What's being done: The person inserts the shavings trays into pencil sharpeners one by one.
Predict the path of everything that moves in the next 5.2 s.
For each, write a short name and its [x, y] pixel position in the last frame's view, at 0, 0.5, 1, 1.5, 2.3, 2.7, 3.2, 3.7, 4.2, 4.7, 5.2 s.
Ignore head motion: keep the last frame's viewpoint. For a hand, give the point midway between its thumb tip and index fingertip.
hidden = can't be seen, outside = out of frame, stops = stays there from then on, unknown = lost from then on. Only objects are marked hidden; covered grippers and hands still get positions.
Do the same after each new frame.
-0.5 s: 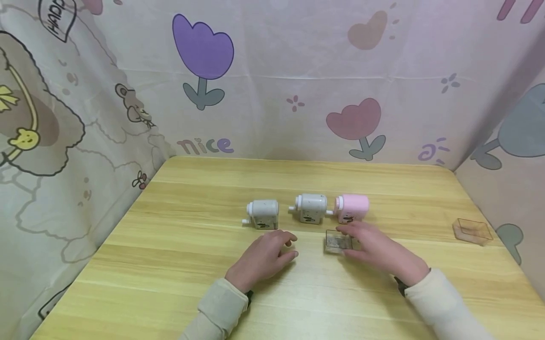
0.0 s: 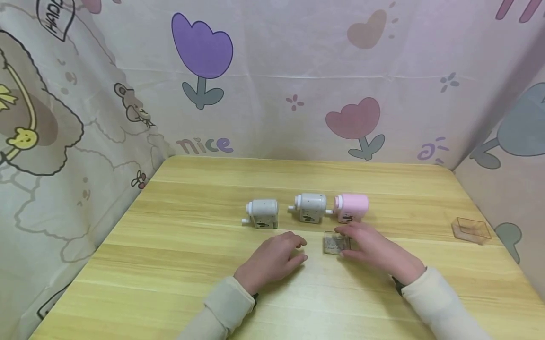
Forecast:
gray pencil sharpener: [311, 208] [311, 208] [311, 208] [312, 208] [312, 209] [311, 209] [311, 212] [307, 225] [304, 231] stops
left hand: [301, 253] [303, 220] [304, 207] [305, 208] [298, 206] [298, 207] [299, 210] [294, 221] [291, 226] [295, 226] [297, 225]

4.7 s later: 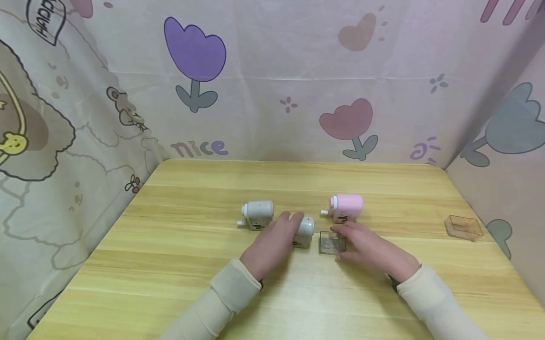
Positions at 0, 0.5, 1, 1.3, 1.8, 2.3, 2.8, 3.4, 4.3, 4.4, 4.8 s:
clear gray shavings tray: [333, 243] [331, 244] [328, 242] [327, 242] [325, 238] [324, 239] [323, 240] [321, 242] stops
right hand: [331, 244] [332, 244] [328, 244] [326, 245] [324, 243] [324, 243] [323, 243] [321, 244] [319, 242] stops

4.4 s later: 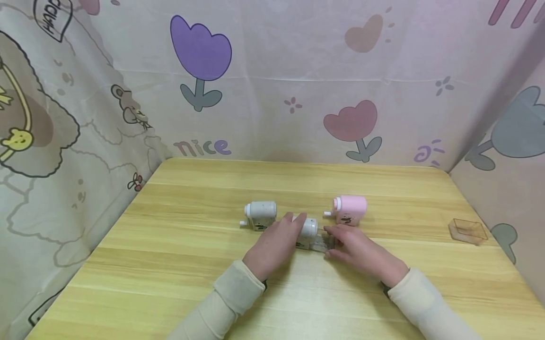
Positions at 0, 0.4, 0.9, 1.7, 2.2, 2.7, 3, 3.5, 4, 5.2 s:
right hand: [322, 243] [320, 243] [319, 240] [318, 242] [317, 241] [314, 239] [312, 242] [310, 239] [309, 239] [309, 235]

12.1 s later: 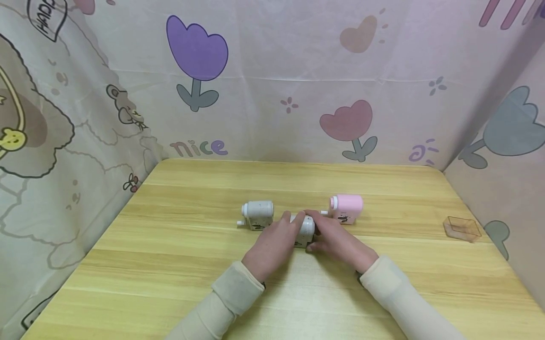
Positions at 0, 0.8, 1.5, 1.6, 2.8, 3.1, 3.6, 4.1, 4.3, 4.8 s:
gray pencil sharpener: [301, 230] [301, 231] [301, 230] [301, 230] [299, 222] [299, 217] stops
clear pinkish shavings tray: [461, 229] [461, 229] [461, 229] [461, 229] [461, 229] [461, 229] [461, 229] [458, 228] [458, 228] [447, 231]
left hand: [291, 225] [291, 225] [292, 225] [292, 225] [291, 218] [291, 212] [289, 220] [292, 258] stops
right hand: [300, 233] [299, 233] [299, 233] [299, 233] [313, 236] [328, 243] [390, 227] [448, 224] [448, 229] [456, 229]

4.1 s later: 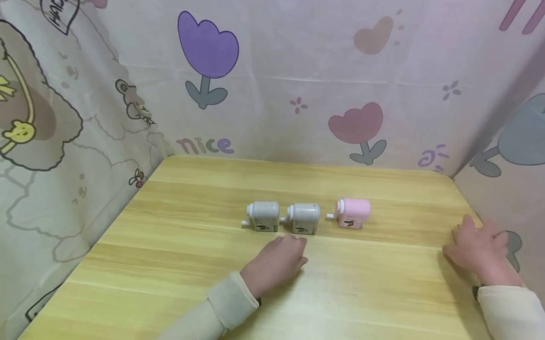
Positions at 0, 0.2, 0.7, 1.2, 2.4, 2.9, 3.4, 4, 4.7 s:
clear pinkish shavings tray: [470, 237] [469, 237] [457, 239] [424, 238] [369, 255] [367, 257] [364, 262] stops
left hand: [298, 261] [298, 263] [298, 265] [298, 266] [300, 266] [320, 247] [345, 213] [349, 212] [347, 219]
right hand: [458, 232] [458, 237] [466, 237] [424, 238] [368, 259] [367, 261] [365, 265] stops

